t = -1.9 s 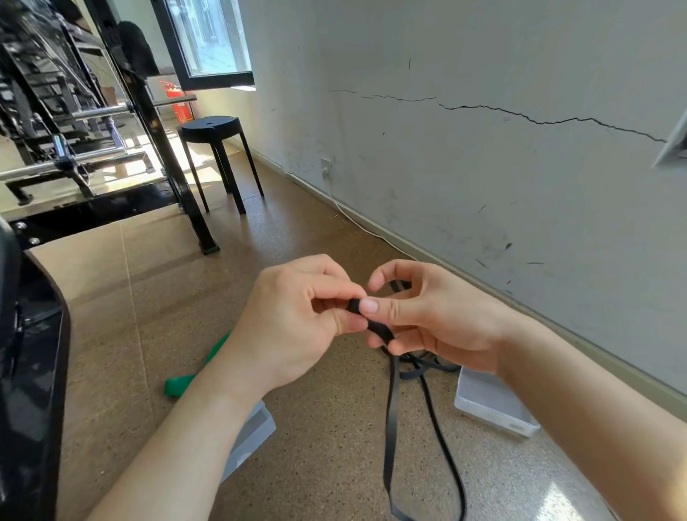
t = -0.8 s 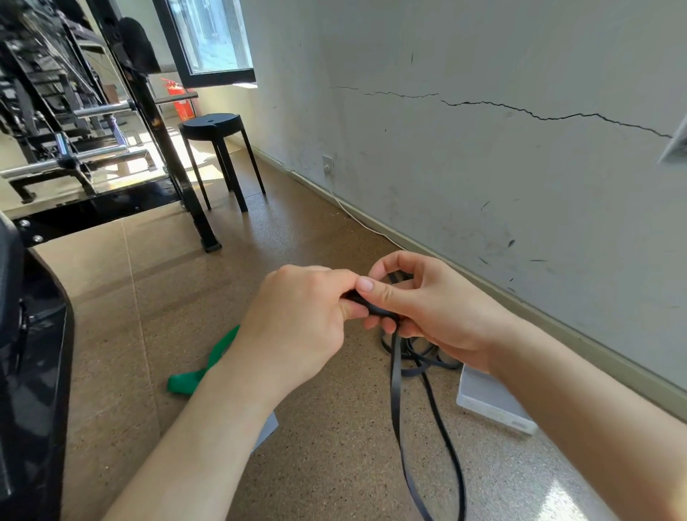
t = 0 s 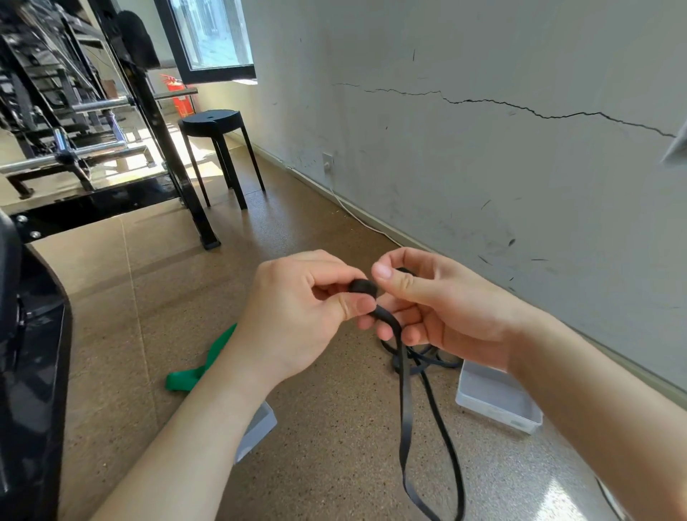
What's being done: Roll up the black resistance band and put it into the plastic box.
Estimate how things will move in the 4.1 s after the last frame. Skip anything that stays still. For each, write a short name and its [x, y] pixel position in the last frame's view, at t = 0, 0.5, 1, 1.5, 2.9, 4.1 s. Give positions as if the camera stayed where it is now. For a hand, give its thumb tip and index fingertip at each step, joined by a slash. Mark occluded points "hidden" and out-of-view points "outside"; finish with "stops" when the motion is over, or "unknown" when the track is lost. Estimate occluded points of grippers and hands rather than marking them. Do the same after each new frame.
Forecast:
black resistance band: [365, 291] [367, 276] [357, 292] [352, 283] [346, 272] [349, 259]
left hand: [376, 298]/[375, 292] [379, 290]/[380, 280] [359, 305]/[366, 290] [371, 295]/[363, 287] [348, 284]/[359, 265] [349, 265]/[343, 241]
right hand: [372, 275]/[375, 275] [376, 279]/[383, 260] [365, 284]/[382, 266] [357, 266]/[368, 266] [346, 315]/[355, 266] [358, 285]/[362, 252]

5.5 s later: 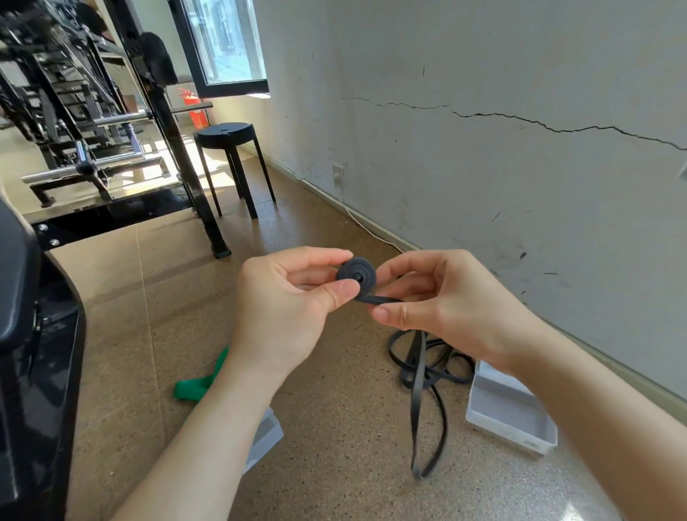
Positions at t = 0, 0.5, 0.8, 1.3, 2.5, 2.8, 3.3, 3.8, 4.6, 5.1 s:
black resistance band: [356, 276] [365, 300] [368, 275] [370, 295] [365, 296] [367, 305] [371, 267] [356, 267] [376, 271] [376, 314]
left hand: [359, 286]/[357, 252] [356, 298]/[373, 268] [373, 289]/[372, 247] [362, 295]/[378, 267] [362, 292]/[376, 265] [358, 299]/[384, 274] [372, 277]/[355, 256] [350, 275]/[349, 247] [377, 286]/[381, 241] [363, 318]/[398, 244]
right hand: [371, 317]/[369, 286] [369, 313]/[368, 288] [371, 288]/[375, 278] [375, 323]/[371, 296] [379, 327]/[373, 296] [375, 326]/[371, 302] [374, 287]/[376, 272] [382, 311]/[380, 279] [390, 288]/[386, 273] [379, 288]/[367, 326]

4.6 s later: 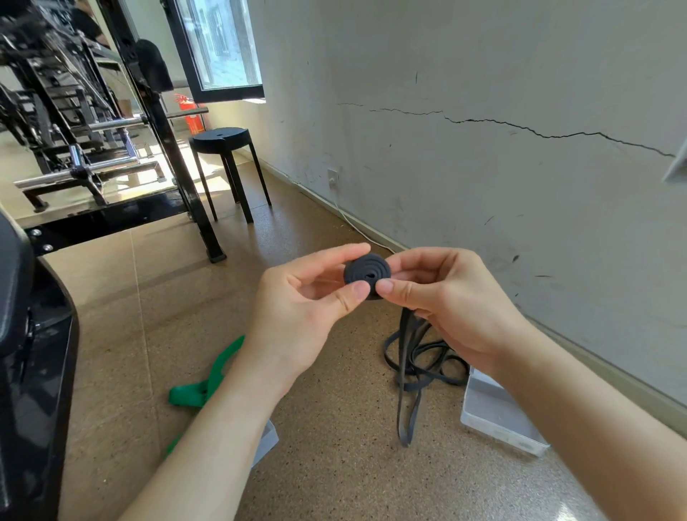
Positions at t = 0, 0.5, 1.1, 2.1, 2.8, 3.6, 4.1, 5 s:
black resistance band: [367, 275] [367, 317] [371, 286] [375, 285] [372, 286] [378, 295] [370, 308] [378, 316]
left hand: [368, 289]/[372, 245] [355, 321]/[388, 248] [370, 294]/[367, 261] [381, 301]/[373, 276] [379, 302]/[378, 270] [389, 312]/[389, 272] [368, 323]/[376, 292] [372, 314]/[386, 289]
right hand: [381, 291]/[377, 276] [371, 291]/[359, 328] [381, 273]/[368, 282] [388, 261]/[362, 283] [390, 280]/[384, 281] [386, 278]/[383, 287] [381, 282]/[368, 304] [377, 289]/[370, 306]

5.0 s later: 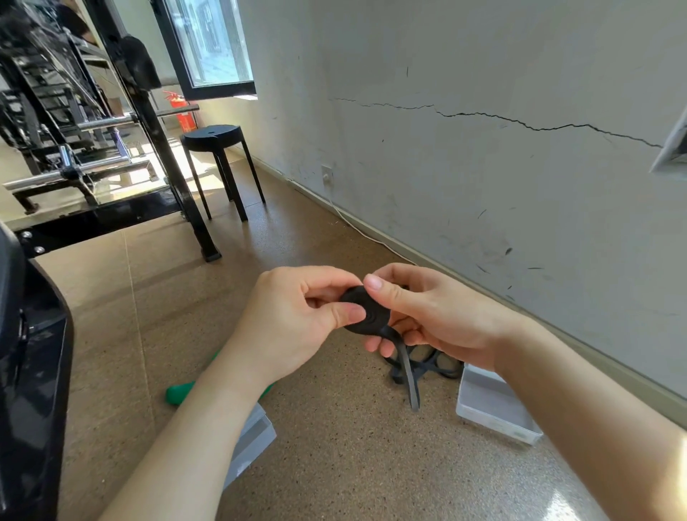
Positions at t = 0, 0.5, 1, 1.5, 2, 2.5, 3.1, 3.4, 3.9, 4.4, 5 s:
black resistance band: [367, 309] [369, 287] [362, 299] [362, 275] [367, 305] [365, 278] [354, 305] [354, 268] [353, 285] [361, 269] [349, 278]
left hand: [361, 308]/[375, 282] [362, 304]/[364, 274] [353, 310]/[364, 279] [375, 287]/[354, 265] [361, 311]/[374, 288] [373, 298]/[367, 273] [353, 319]/[364, 288] [359, 286]/[354, 256] [346, 296]/[354, 263] [368, 285]/[357, 259] [341, 290]/[342, 260]
right hand: [366, 282]/[360, 300] [378, 260]/[359, 307] [375, 289]/[376, 289] [384, 266]/[363, 278] [372, 276]/[374, 301] [379, 255]/[360, 279] [368, 279]/[365, 298] [380, 264]/[372, 272] [374, 260]/[361, 288] [384, 250]/[360, 266] [361, 314]/[357, 280]

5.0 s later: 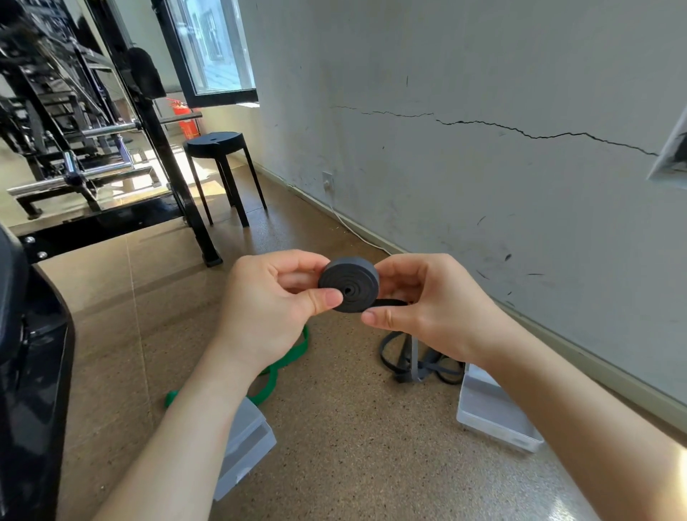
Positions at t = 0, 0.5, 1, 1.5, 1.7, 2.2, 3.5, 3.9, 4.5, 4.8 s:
black resistance band: [349, 285] [362, 273] [357, 275] [353, 290] [360, 278] [357, 272] [359, 285] [370, 302] [366, 298] [359, 289]
left hand: [341, 297]/[342, 268] [353, 281]/[350, 246] [346, 286]/[343, 253] [344, 288]/[365, 252] [353, 285]/[353, 249] [351, 289]/[348, 263] [346, 295]/[365, 255] [350, 301]/[383, 256] [353, 270]/[363, 265] [365, 299]/[362, 264]
right hand: [360, 320]/[357, 287] [358, 294]/[360, 278] [365, 324]/[357, 272] [362, 313]/[358, 286] [367, 296]/[371, 279] [370, 320]/[368, 297] [381, 287]/[378, 274] [377, 274]/[371, 278] [367, 308]/[373, 255] [366, 310]/[366, 233]

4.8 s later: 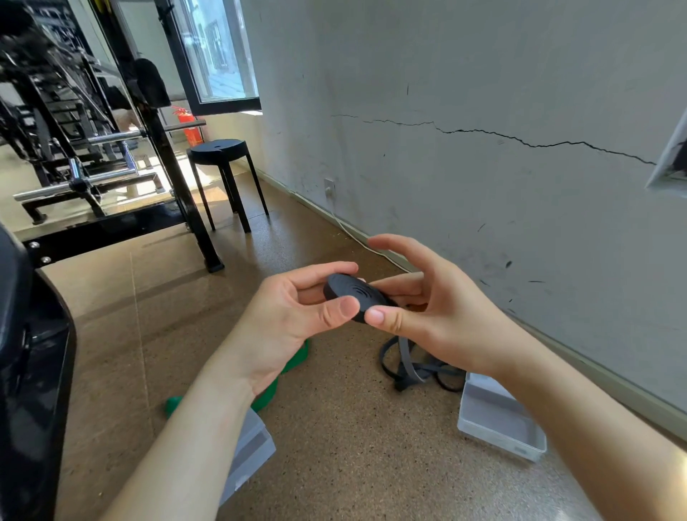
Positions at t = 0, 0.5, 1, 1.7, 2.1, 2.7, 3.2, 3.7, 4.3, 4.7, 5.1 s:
black resistance band: [357, 297] [349, 288] [341, 276] [386, 277] [383, 290] [347, 286] [361, 267] [355, 292] [363, 308] [375, 273] [372, 285]
left hand: [363, 306]/[361, 272] [363, 310]/[345, 260] [368, 283]/[331, 244] [382, 292]/[378, 253] [378, 310]/[380, 280] [332, 300]/[335, 269] [363, 290]/[352, 246] [350, 308]/[357, 269] [353, 314]/[374, 285] [384, 299]/[374, 264] [357, 303]/[366, 271]
right hand: [364, 317]/[365, 241] [366, 311]/[371, 299] [365, 293]/[360, 286] [399, 287]/[376, 306] [409, 291]/[357, 310] [370, 331]/[370, 304] [372, 287]/[373, 290] [376, 296]/[367, 286] [378, 281]/[366, 295] [404, 254]/[369, 274] [397, 264]/[364, 295]

